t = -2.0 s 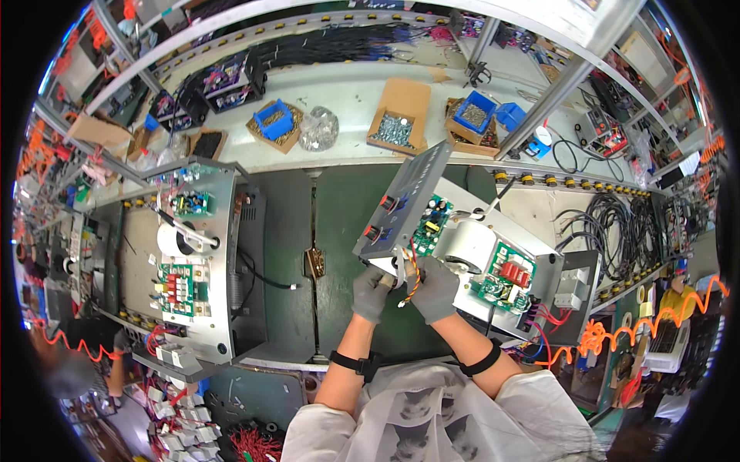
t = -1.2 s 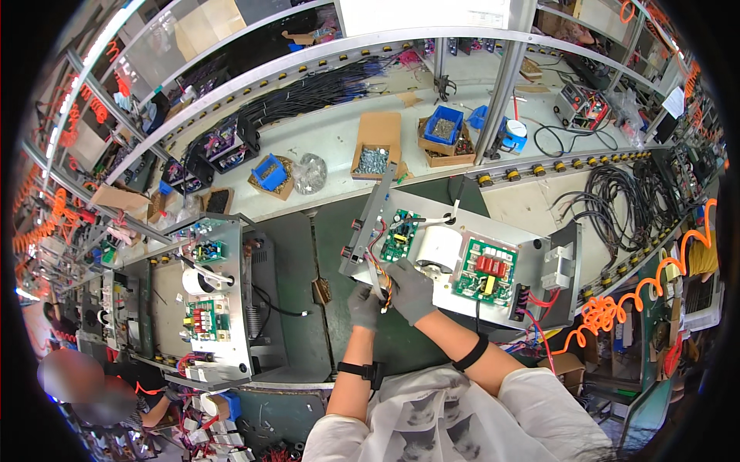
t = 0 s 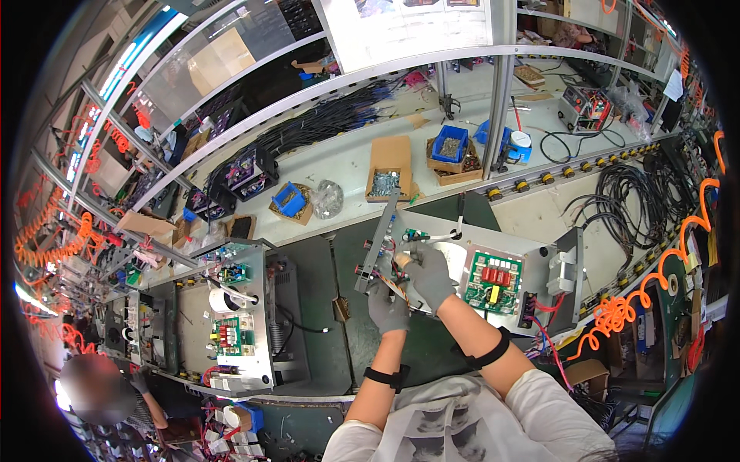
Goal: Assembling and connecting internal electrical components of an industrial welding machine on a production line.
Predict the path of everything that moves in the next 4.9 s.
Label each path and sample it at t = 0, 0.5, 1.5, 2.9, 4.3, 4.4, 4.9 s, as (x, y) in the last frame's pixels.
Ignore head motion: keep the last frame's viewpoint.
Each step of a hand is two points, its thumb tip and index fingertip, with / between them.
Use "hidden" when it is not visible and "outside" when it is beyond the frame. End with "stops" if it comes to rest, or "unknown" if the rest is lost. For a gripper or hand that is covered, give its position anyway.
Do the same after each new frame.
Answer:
orange twisted wire harness: (395, 277) (393, 287) (393, 287) (393, 287) (394, 309) stops
gray flat ribbon cable: (392, 286) hidden hidden (390, 296) (388, 287) (385, 281) (376, 280)
left hand: (397, 287)/(390, 284) (397, 287)/(391, 282) (386, 285)/(383, 281) (369, 284)/(358, 284) (372, 330)/(377, 331) stops
right hand: (401, 259)/(401, 250) (398, 262)/(395, 249) (398, 250)/(400, 251) (395, 254)/(396, 248) (402, 323)/(402, 306) (394, 312)/(397, 285) (380, 299)/(380, 278)

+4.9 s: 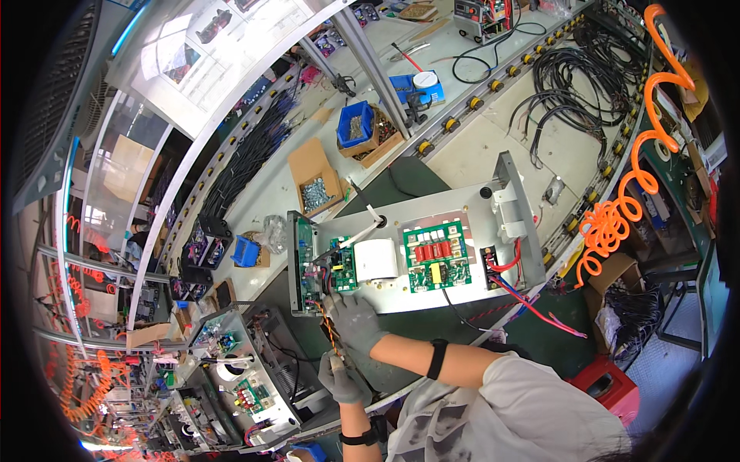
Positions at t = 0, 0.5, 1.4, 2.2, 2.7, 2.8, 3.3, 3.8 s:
orange twisted wire harness: (331, 331) (332, 331) (333, 330) (332, 331) (331, 330) (330, 331) (341, 319) (341, 319)
left hand: (334, 356)/(344, 354) (338, 355)/(347, 353) (339, 354)/(349, 351) (335, 356)/(347, 352) (334, 355)/(345, 353) (334, 356)/(345, 352) (310, 339)/(294, 329) (325, 319)/(319, 307)
right hand: (340, 316)/(331, 297) (338, 316)/(333, 292) (337, 306)/(325, 281) (330, 300)/(326, 284) (336, 309)/(328, 288) (339, 311)/(329, 291) (333, 297)/(328, 276) (331, 294)/(327, 277)

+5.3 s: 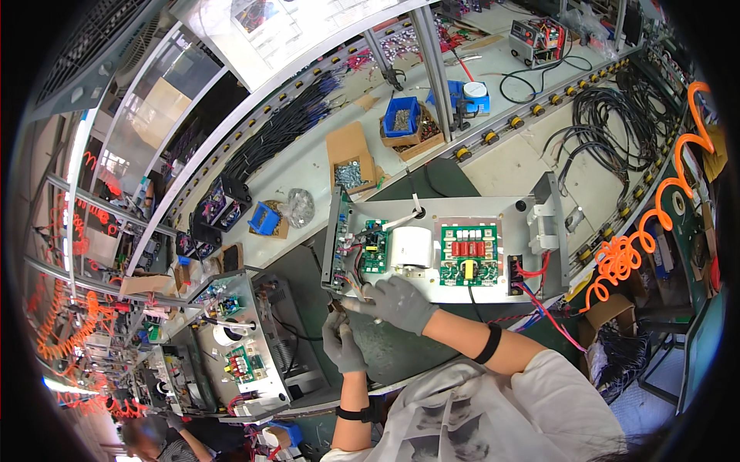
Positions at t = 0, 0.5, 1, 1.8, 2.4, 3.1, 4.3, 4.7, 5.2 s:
gray flat ribbon cable: (350, 296) (359, 296) (359, 296) (359, 296) (359, 296) (359, 296) (358, 295) (371, 305) (376, 298)
left hand: (342, 325)/(337, 313) (349, 310)/(344, 295) (347, 292)/(339, 289) (342, 289)/(322, 267) (339, 288)/(318, 269) (344, 286)/(320, 272) (371, 312)/(371, 305) (385, 326)/(377, 310) (380, 306)/(373, 293)
right hand: (376, 300)/(364, 293) (381, 288)/(375, 278) (366, 293)/(366, 286) (364, 256)/(364, 254) (362, 253)/(363, 253) (366, 258)/(366, 257) (365, 304)/(360, 282) (390, 321)/(390, 312) (393, 294)/(393, 289)

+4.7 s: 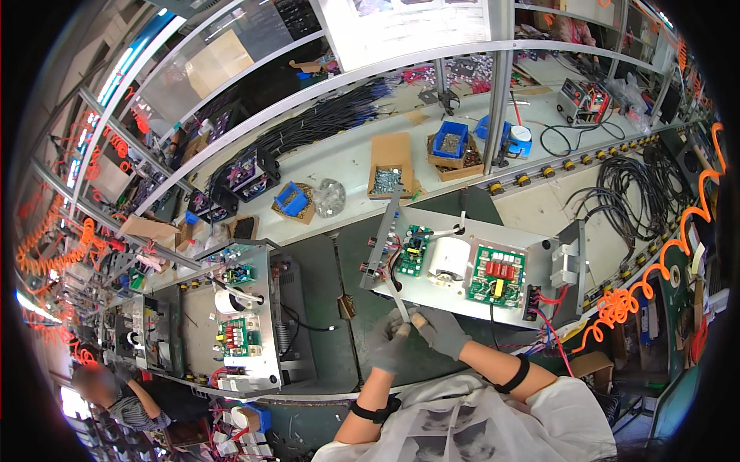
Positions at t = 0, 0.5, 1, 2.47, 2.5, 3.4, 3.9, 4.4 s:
gray flat ribbon cable: (399, 304) (408, 297) (397, 277) (394, 274) (394, 274) hidden hidden hidden
left hand: (405, 327)/(399, 311) (408, 306)/(404, 292) (398, 287)/(389, 280) (398, 287)/(390, 277) (398, 287)/(390, 276) (404, 293)/(391, 282) (375, 283)/(351, 269) (379, 286)/(364, 272)
right hand: (414, 322)/(413, 315) (424, 297)/(423, 293) (406, 265)/(403, 263) (405, 260)/(407, 257) (405, 260)/(407, 257) (401, 282)/(401, 265) (374, 265)/(375, 257) (371, 274)/(370, 274)

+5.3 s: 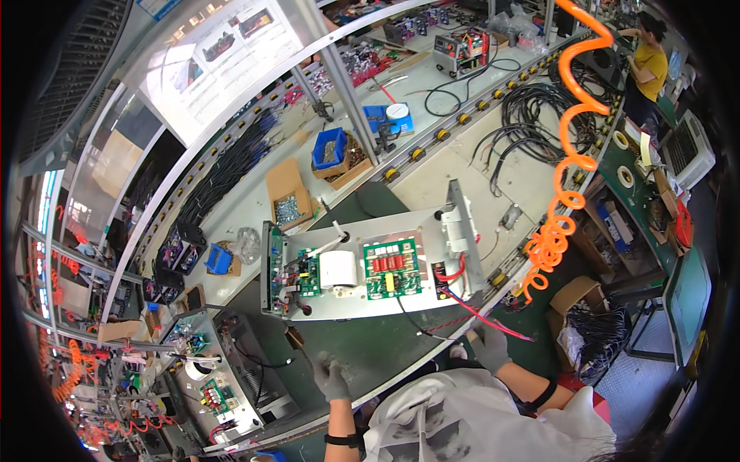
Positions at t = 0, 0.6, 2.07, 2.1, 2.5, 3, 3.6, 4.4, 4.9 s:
black cable with white connector: (410, 320) (373, 329) (329, 328) (340, 323) (354, 296) (347, 294) stops
left hand: (337, 363)/(325, 352) (373, 368)/(375, 370) (295, 368)/(288, 359) (295, 367)/(287, 356) (309, 372)/(303, 362) (314, 377)/(309, 369) (312, 377)/(309, 369) (313, 369)/(310, 361) (312, 369)/(310, 362)
right hand: (465, 340)/(464, 333) (524, 295)/(513, 296) (300, 349)/(293, 344) (304, 333)/(298, 329) (306, 272)/(307, 270) (299, 272)/(304, 267) (304, 271)/(313, 266) stops

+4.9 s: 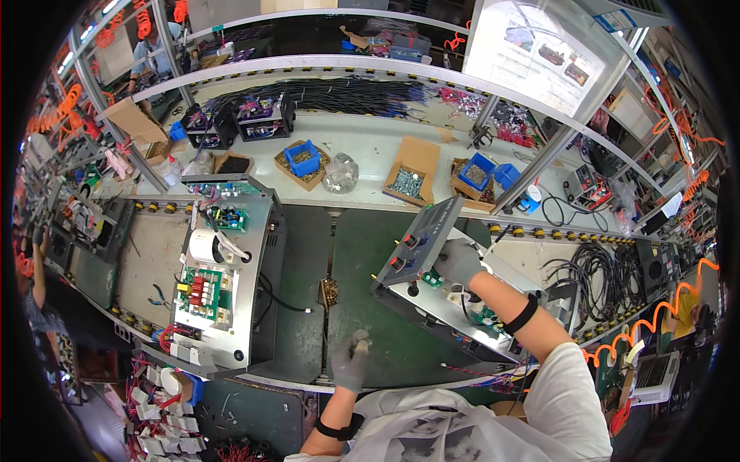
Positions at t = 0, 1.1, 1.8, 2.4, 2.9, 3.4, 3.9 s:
thin red and black wire: hidden hidden hidden (446, 316) (439, 287) hidden hidden
left hand: (364, 344)/(365, 335) (360, 346)/(361, 338) (365, 345)/(365, 337) (422, 319)/(421, 312) (413, 317)/(405, 306) (377, 334)/(371, 321) (377, 336)/(369, 324)
right hand: (435, 260)/(440, 257) (436, 257)/(438, 255) (438, 256)/(438, 256) (441, 319)/(439, 313) (440, 292)/(438, 286) (439, 256)/(436, 254) (436, 257)/(441, 253)

